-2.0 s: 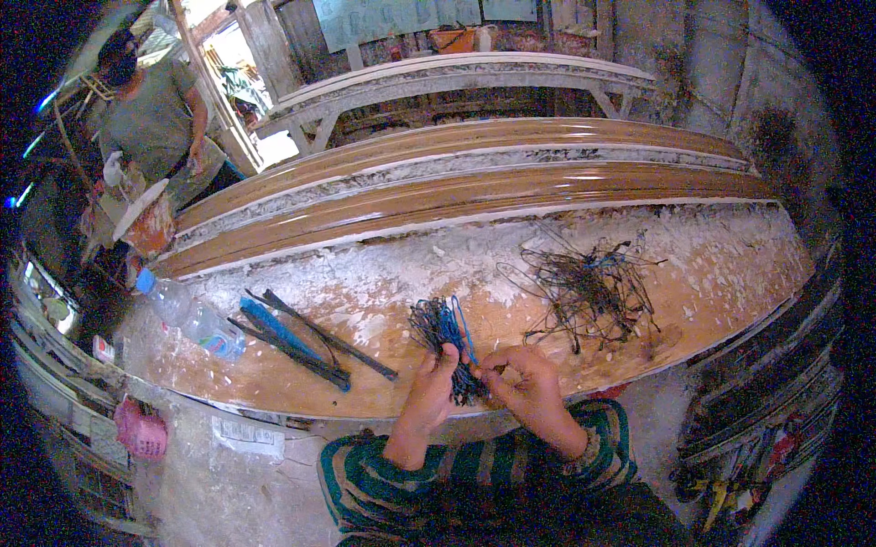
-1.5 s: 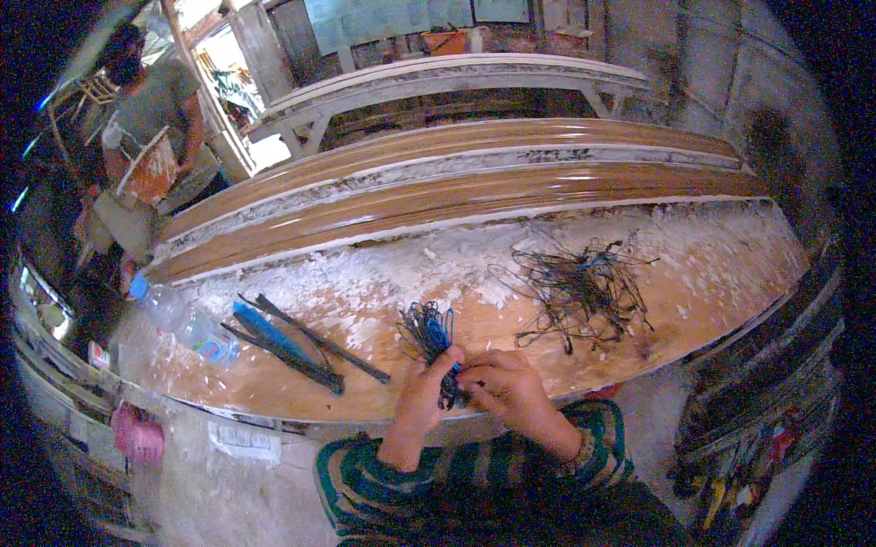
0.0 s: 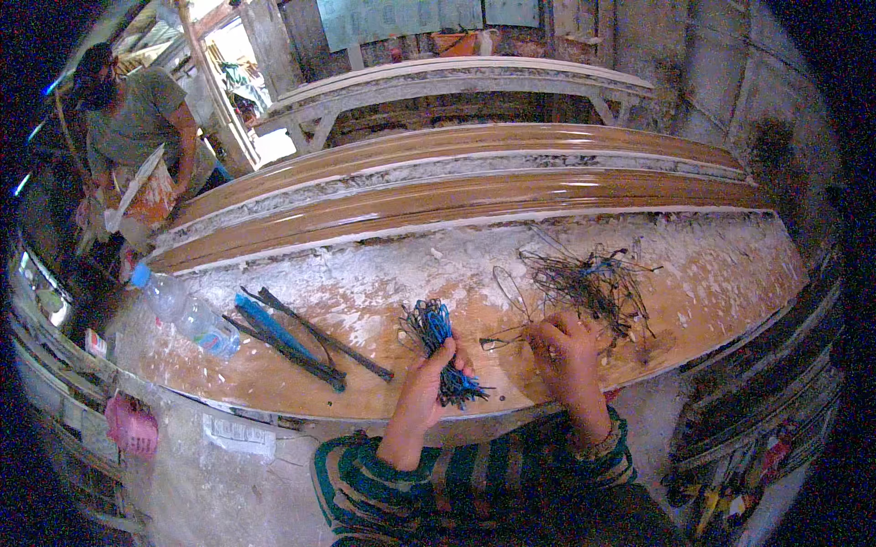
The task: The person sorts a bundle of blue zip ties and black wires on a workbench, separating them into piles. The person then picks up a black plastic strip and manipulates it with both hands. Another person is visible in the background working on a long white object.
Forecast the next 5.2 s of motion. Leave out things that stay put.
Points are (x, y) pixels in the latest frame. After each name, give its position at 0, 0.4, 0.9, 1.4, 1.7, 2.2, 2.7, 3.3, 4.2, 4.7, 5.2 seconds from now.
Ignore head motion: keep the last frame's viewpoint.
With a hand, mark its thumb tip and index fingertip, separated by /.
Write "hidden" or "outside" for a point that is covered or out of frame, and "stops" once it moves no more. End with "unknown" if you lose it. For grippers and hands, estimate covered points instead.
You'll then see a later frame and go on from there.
black looped tie: (505, 339) (501, 343) (500, 357) (471, 354) (461, 353) hidden hidden hidden hidden hidden hidden
black looped tie: hidden hidden hidden hidden (510, 348) (510, 348) (510, 348) (512, 351) (448, 345) (435, 316) hidden
left hand: (448, 342)/(458, 338) (460, 347)/(469, 346) (462, 350)/(471, 349) (456, 351)/(463, 350) (462, 357)/(466, 352) (457, 350)/(466, 351) (450, 349)/(460, 349) (448, 347)/(456, 347) (434, 343)/(448, 342) (423, 339)/(443, 338) (430, 342)/(450, 329)
right hand: (538, 340)/(535, 330) (528, 342)/(526, 333) (520, 356)/(514, 348) (488, 374)/(487, 355) (484, 384)/(476, 372) (476, 390)/(470, 377) (540, 352)/(534, 329) (549, 340)/(542, 322) (473, 381)/(470, 364) (499, 368)/(492, 354) (525, 344)/(518, 329)

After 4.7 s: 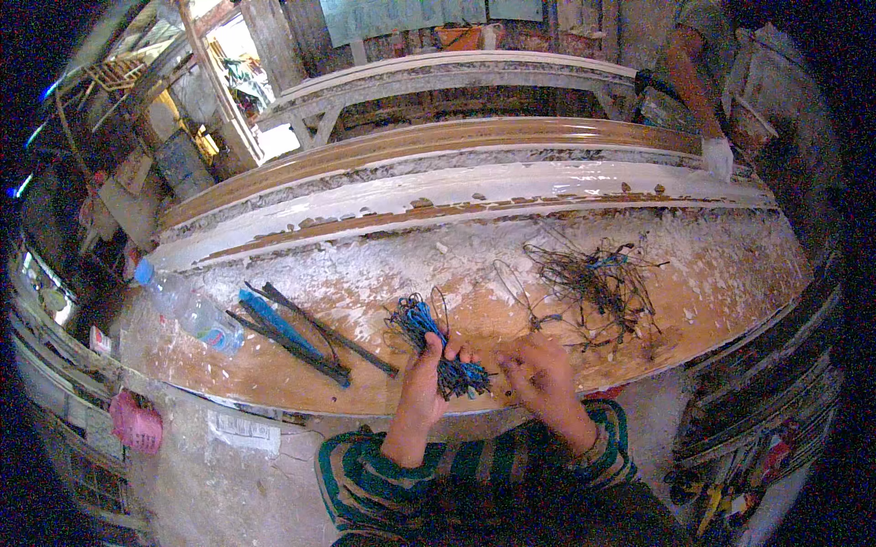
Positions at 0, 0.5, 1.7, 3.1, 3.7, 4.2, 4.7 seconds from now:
bundle of blue and black ties: (434, 345) (439, 344) (456, 349) (448, 346) (443, 345) (465, 361) (473, 363)
black looped tie: (513, 287) (513, 287) (513, 287) (513, 287) (513, 287) (501, 307) (495, 310)
left hand: (428, 335)/(449, 334) (435, 338)/(456, 324) (463, 346)/(474, 349) (470, 348)/(471, 330) (456, 339)/(468, 334) (483, 363)/(490, 351) (491, 373)/(493, 364)
right hand: (505, 364)/(498, 350) (531, 339)/(525, 325) (519, 344)/(522, 345) (547, 326)/(545, 304) (529, 336)/(524, 324) (502, 374)/(494, 351) (507, 365)/(502, 345)

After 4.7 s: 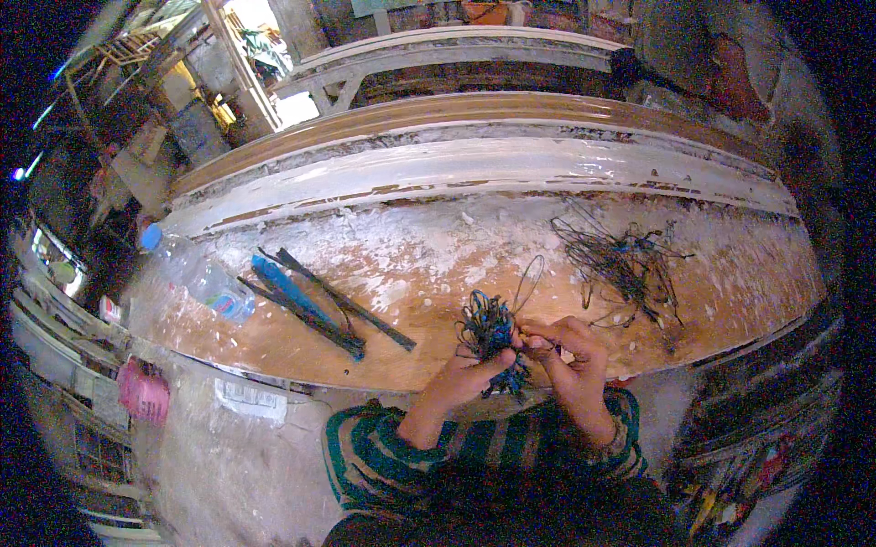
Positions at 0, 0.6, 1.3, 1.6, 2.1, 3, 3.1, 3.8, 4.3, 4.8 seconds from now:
bundle of blue and black ties: (494, 341) (464, 322) (460, 320) stops
black looped tie: (527, 286) (528, 285) (519, 286) (476, 294) (461, 287) hidden hidden hidden hidden hidden
black looped tie: hidden hidden hidden hidden hidden (604, 315) (603, 318) (476, 303) (467, 295) hidden
left hand: (513, 352)/(515, 342) (474, 316)/(485, 310) (458, 309)/(475, 309) (454, 304)/(475, 303) (449, 306)/(466, 301) (457, 311)/(470, 311) (458, 311)/(471, 310) (465, 312)/(476, 312) (456, 310)/(465, 306) (458, 310)/(467, 306)
right hand: (531, 345)/(528, 324) (527, 330)/(527, 306) (530, 331)/(527, 315) (517, 356)/(508, 343) (526, 356)/(514, 346) (614, 294)/(616, 280) (609, 293)/(611, 280) (513, 352)/(509, 341) (596, 307)/(594, 292) (613, 297)/(612, 283)

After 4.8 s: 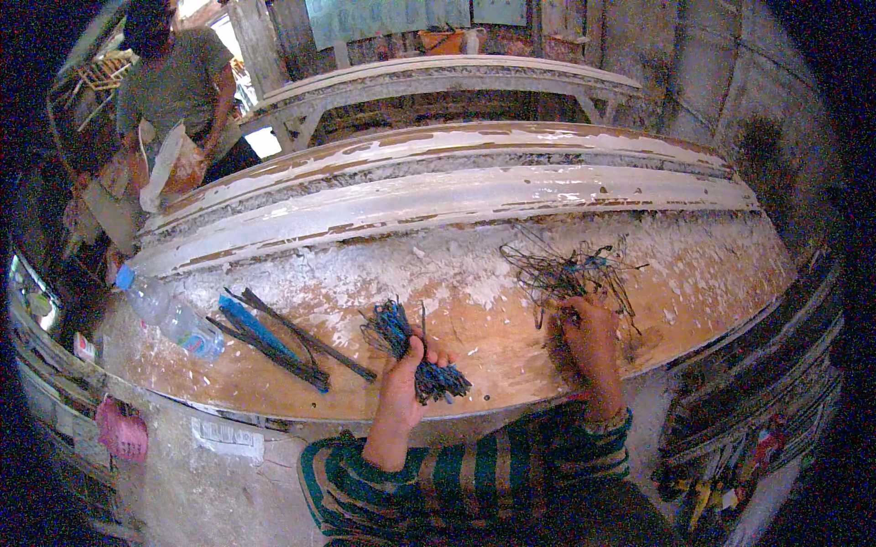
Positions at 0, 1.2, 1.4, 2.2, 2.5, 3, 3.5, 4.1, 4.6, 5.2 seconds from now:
bundle of blue and black ties: (411, 350) (430, 357) (443, 359) (450, 365) (454, 368) (455, 367) (455, 365) (446, 361) (425, 353) (423, 352)
black looped tie: (550, 316) (487, 376) (478, 361) (480, 352) (484, 349) (486, 351) (487, 349) (480, 352) (460, 341) (456, 330)
left hand: (413, 340)/(422, 336) (448, 352)/(455, 354) (459, 357)/(464, 359) (465, 367)/(474, 372) (469, 364)/(477, 367) (471, 365)/(480, 367) (471, 363)/(480, 365) (462, 357)/(471, 357) (435, 343)/(448, 342) (429, 341)/(443, 341)
right hand: (566, 315)/(564, 301) (519, 344)/(507, 359) (491, 343)/(477, 363) (492, 333)/(479, 351) (496, 331)/(483, 351) (499, 333)/(487, 352) (499, 334)/(489, 351) (490, 340)/(479, 337) (476, 362)/(473, 354) (468, 372)/(474, 360)

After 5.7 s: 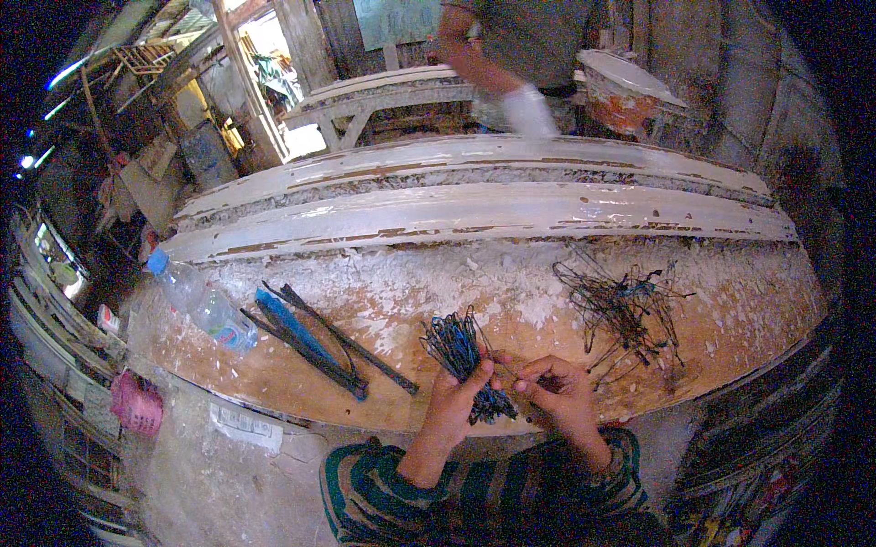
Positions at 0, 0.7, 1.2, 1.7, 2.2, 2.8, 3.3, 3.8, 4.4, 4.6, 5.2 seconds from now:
black looped tie: (490, 350) (489, 383) hidden hidden hidden hidden hidden hidden hidden hidden hidden
black looped tie: hidden hidden hidden hidden hidden hidden hidden (594, 369) (554, 378) (506, 352) hidden
left hand: (489, 364)/(488, 355) (482, 362)/(482, 349) (459, 355)/(462, 342) (460, 357)/(466, 342) (486, 371)/(493, 365) (495, 379)/(492, 368) (476, 365)/(479, 360) (467, 362)/(473, 357) (479, 365)/(497, 365) (480, 363)/(502, 366) (458, 353)/(470, 349)
right hand: (517, 386)/(524, 378) (504, 400)/(502, 390) (564, 394)/(559, 378) (603, 377)/(595, 363) (534, 397)/(521, 384) (505, 413)/(490, 394) (602, 394)/(595, 373) (596, 380)/(592, 368) (562, 385)/(561, 373) (511, 409)/(504, 398) (555, 369)/(556, 353)

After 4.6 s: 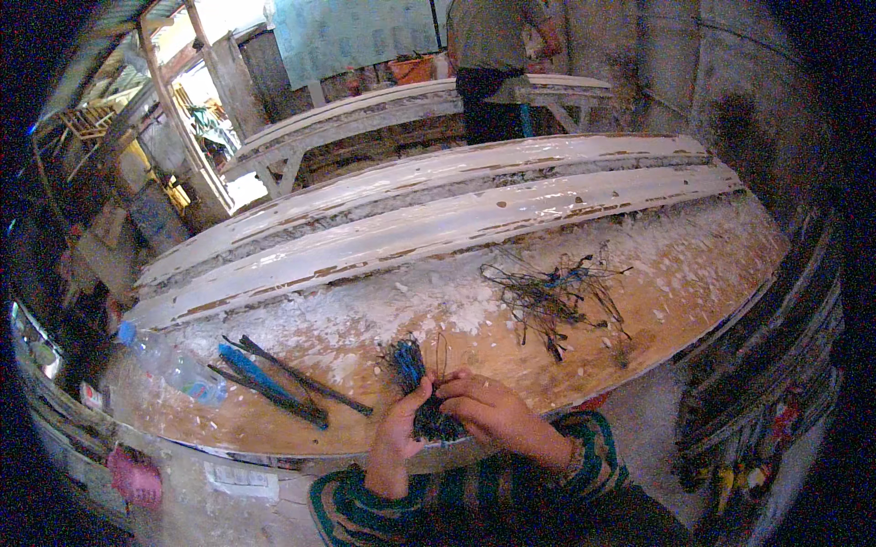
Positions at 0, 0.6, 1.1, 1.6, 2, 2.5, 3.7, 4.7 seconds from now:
bundle of blue and black ties: (419, 388) (403, 384) (402, 382) (407, 383) (409, 385) (400, 384) (407, 383) (415, 384)
black looped tie: hidden hidden (526, 329) (430, 360) (416, 361) hidden hidden hidden
left hand: (423, 377)/(446, 375) (402, 371)/(412, 366) (405, 372)/(417, 353) (412, 371)/(428, 370) (413, 376)/(424, 373) (393, 372)/(408, 365) (407, 375)/(415, 367) (433, 384)/(432, 378)
right hand: (459, 414)/(448, 405) (497, 369)/(494, 354) (520, 346)/(521, 335) (460, 413)/(453, 401) (453, 418)/(444, 408) (498, 370)/(491, 350) (520, 350)/(515, 339) (472, 425)/(460, 414)

